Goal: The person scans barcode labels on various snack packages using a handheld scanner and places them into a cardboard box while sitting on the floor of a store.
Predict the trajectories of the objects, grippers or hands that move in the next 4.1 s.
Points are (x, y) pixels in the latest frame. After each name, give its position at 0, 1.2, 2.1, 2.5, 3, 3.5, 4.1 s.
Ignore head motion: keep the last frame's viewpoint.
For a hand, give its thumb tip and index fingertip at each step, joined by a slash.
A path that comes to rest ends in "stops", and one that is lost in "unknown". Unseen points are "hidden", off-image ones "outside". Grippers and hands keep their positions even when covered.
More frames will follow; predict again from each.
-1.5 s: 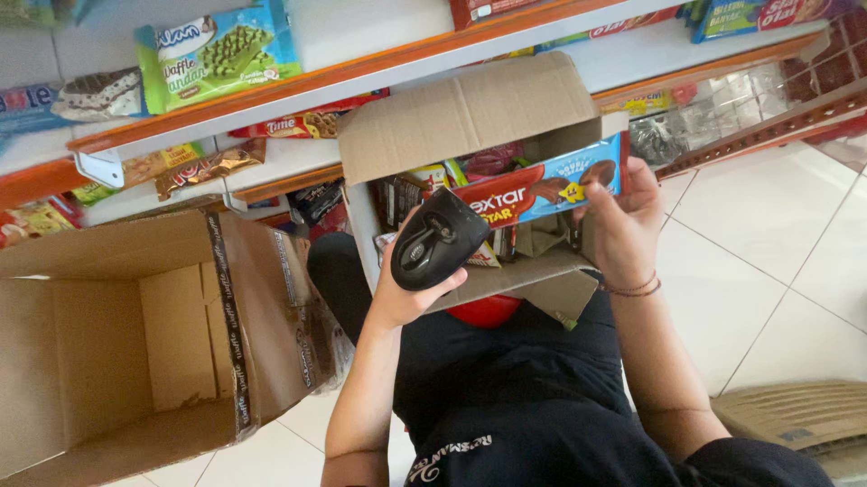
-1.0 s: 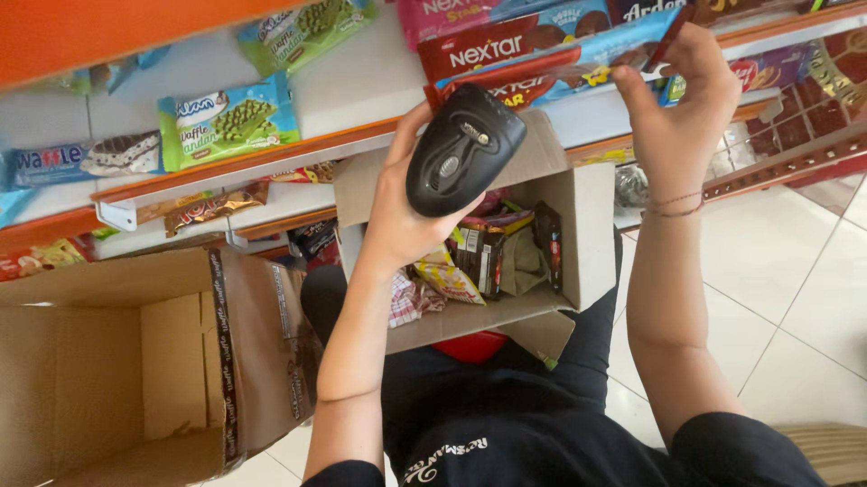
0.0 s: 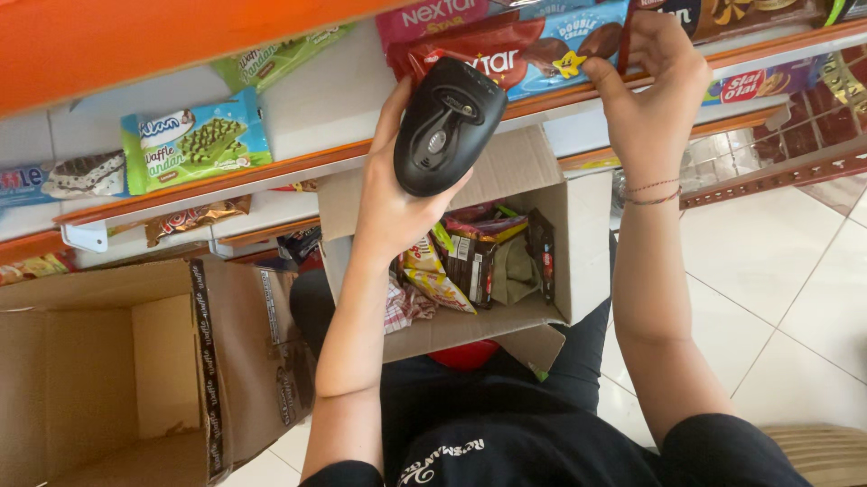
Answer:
black handheld barcode scanner: (448, 127) (374, 252) (390, 262) (392, 263) (393, 263) stops
green Nabati wafer pack: (443, 238) (443, 238) (433, 248) (455, 282) (457, 307) stops
left hand: (467, 171)/(450, 119) (406, 270)/(396, 257) (412, 283)/(404, 276) (412, 284)/(400, 275) (414, 284)/(404, 277) (412, 279)/(403, 272) (416, 277)/(410, 274)
right hand: (587, 68)/(616, 37) (591, 142)/(649, 118) (450, 231)/(454, 218) (505, 267)/(515, 240) (498, 210)/(502, 195) (481, 183)/(486, 165) (498, 229)/(509, 212)

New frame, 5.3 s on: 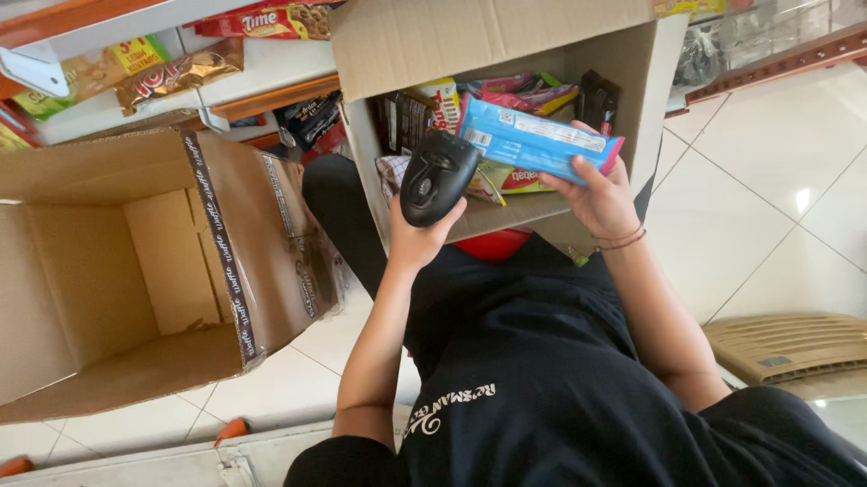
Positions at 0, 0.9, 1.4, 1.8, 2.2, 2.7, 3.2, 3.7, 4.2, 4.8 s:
black handheld barcode scanner: (438, 179) (440, 193) (416, 172) (421, 186) (437, 205) (456, 166) outside outside outside outside
pink and blue Nextar Star pack: (538, 142) (527, 143) (472, 174) (476, 189) (529, 160) (574, 106) outside outside outside outside
left hand: (465, 202)/(456, 184) (464, 216)/(454, 197) (446, 210)/(436, 168) (449, 223)/(439, 171) (461, 247)/(448, 181) (483, 213)/(460, 125) outside outside outside outside
right hand: (578, 157)/(575, 123) (558, 165)/(562, 135) (497, 228)/(497, 217) (547, 172)/(528, 154) (530, 165)/(535, 128) (617, 105)/(627, 71) outside outside outside outside

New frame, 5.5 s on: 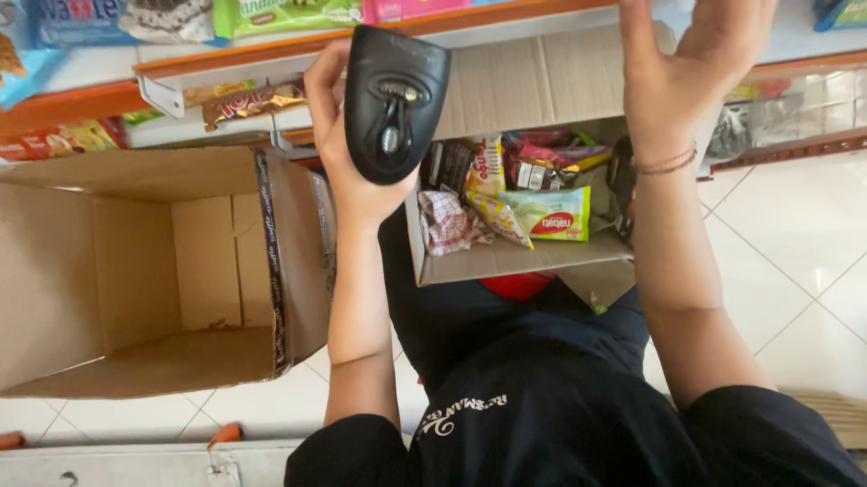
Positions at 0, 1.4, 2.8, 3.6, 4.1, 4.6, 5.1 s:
black handheld barcode scanner: (394, 103) (507, 196) (500, 188) (479, 230) (508, 241) (546, 281) (479, 242)
pink and blue Nextar Star pack: (538, 142) (538, 142) (559, 168) (588, 207) (593, 209) (565, 205) (556, 200)
left hand: (424, 123)/(405, 87) (505, 226)/(508, 184) (517, 220)/(515, 195) (502, 254)/(494, 238) (521, 262)/(514, 249) (555, 309)/(558, 255) (498, 286)/(488, 229)
right hand: (636, 14)/outside (550, 171)/(541, 156) (615, 190)/(613, 193) (611, 232)/(620, 209) (619, 231)/(632, 209) (586, 237)/(592, 220) (554, 251)/(545, 212)

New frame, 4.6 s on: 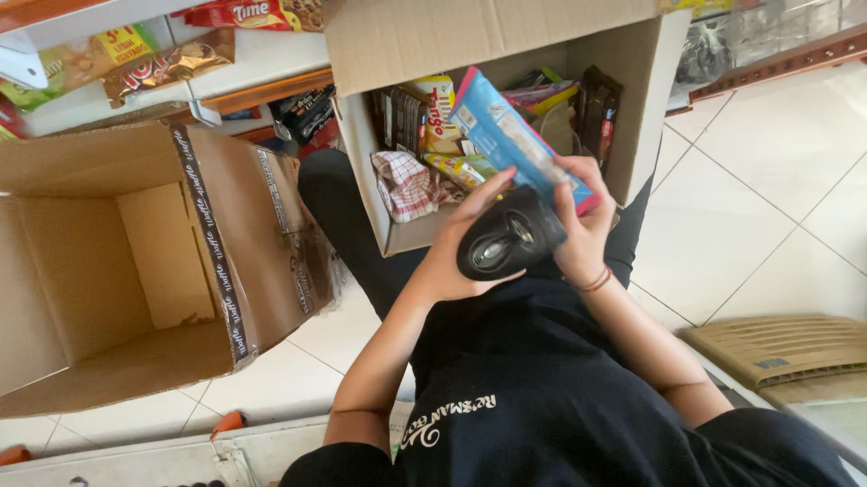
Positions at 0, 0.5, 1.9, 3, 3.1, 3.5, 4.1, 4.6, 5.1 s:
black handheld barcode scanner: (509, 235) (437, 201) outside outside outside outside (420, 139) (441, 136) (411, 128)
pink and blue Nextar Star pack: (519, 145) (514, 143) outside outside outside outside hidden hidden hidden
olive green cloth: (558, 130) (558, 130) (558, 130) (558, 130) (558, 130) (558, 130) (538, 121) (527, 117) (526, 122)
left hand: (522, 266)/(519, 206) (462, 248)/(445, 186) outside outside outside outside (439, 150)/(412, 115) (457, 158)/(446, 138) (439, 150)/(421, 136)
right hand: (553, 183)/(558, 163) (514, 201)/(501, 158) outside outside outside outside (546, 35)/(562, 15) (518, 116)/(524, 103) (508, 129)/(506, 123)

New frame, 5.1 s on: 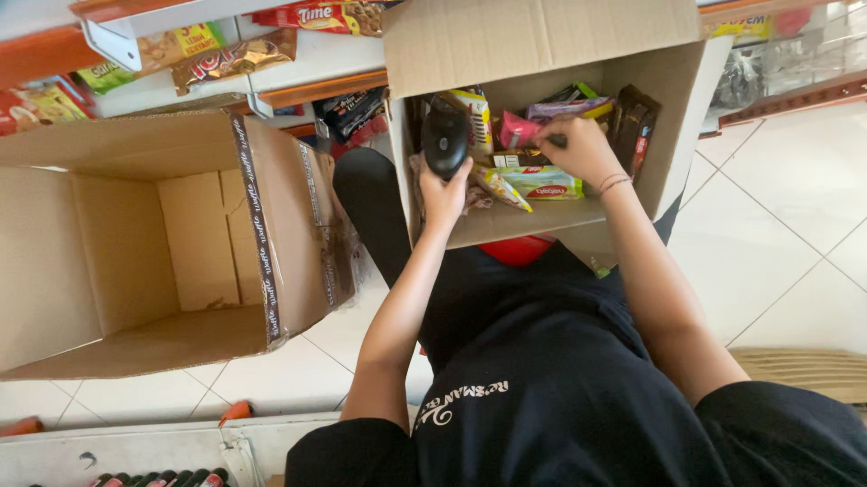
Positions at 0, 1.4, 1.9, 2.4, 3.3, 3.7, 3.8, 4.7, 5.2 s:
black handheld barcode scanner: (444, 138) (440, 134) (438, 134) (429, 143) (433, 160) (455, 176) stops
yellow Tango wafer pack: (474, 119) (558, 117) (532, 124) (496, 176) stops
left hand: (470, 161)/(454, 147) (464, 156)/(454, 144) (461, 157)/(450, 146) (454, 160)/(442, 149) (461, 176)/(438, 154) (474, 189)/(451, 156) stops
right hand: (539, 145)/(538, 139) (588, 115)/(597, 114) (544, 125)/(546, 105) (466, 107)/(478, 88) (468, 170)/(458, 147) (469, 172)/(462, 152) (469, 171)/(459, 153) (474, 118)/(468, 110) (491, 114)/(485, 108)

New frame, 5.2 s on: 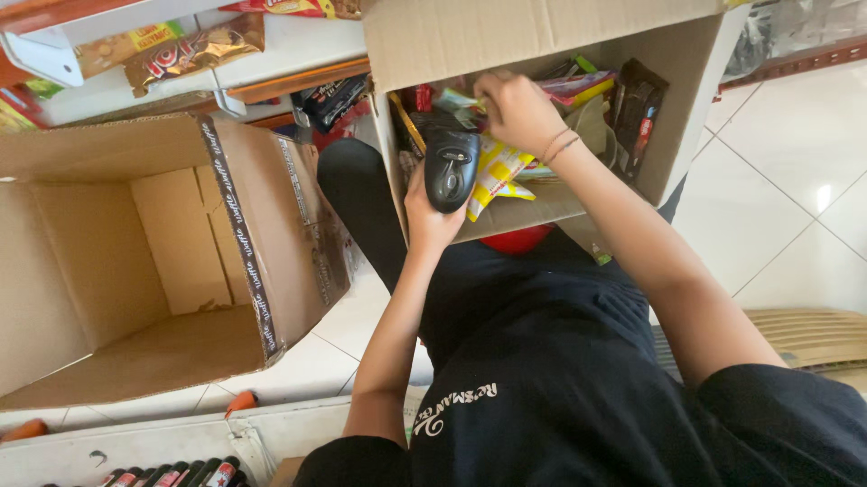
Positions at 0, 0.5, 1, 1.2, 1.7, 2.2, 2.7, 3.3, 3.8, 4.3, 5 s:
black handheld barcode scanner: (451, 166) (479, 168) (478, 169) (495, 189) (464, 179) (495, 182) (513, 173) (523, 144) (520, 146) (516, 143) (493, 137)
green Nabati wafer pack: hidden hidden (543, 174) (549, 171) (594, 75) (506, 96) (505, 101) (479, 108) (484, 111) (481, 113) (486, 83)
yellow Tango wafer pack: (496, 172) (496, 172) (520, 154) (513, 145) (473, 113) (460, 126) (459, 123) (442, 132) (450, 123) (451, 125) (461, 112)
olive green cloth: (592, 127) (592, 127) (579, 146) (588, 133) (616, 91) (580, 115) (607, 124) (607, 124) (607, 124) (607, 124) hidden
black and green Nextar Nastar packs: (573, 66) (573, 66) (573, 66) (573, 66) (573, 66) (573, 66) (573, 66) (573, 66) (576, 69) (580, 73) (595, 127)
left hand: (469, 182)/(451, 155) (488, 194)/(476, 159) (486, 195)/(480, 163) (487, 214)/(484, 170) (472, 195)/(465, 162) (501, 197)/(495, 150) (511, 196)/(503, 151) (514, 172)/(511, 130) (516, 172)/(510, 133) (519, 170)/(509, 131) (512, 176)/(501, 132)
right hand: (487, 103)/(481, 96) (525, 138)/(515, 112) (547, 195)/(558, 144) (549, 183)/(550, 144) (621, 103)/(631, 71) (519, 198)/(520, 166) (566, 96)/(564, 92) (546, 135)/(539, 120) (565, 69)/(565, 49) (573, 97)/(565, 88) (697, 105)/(691, 102)

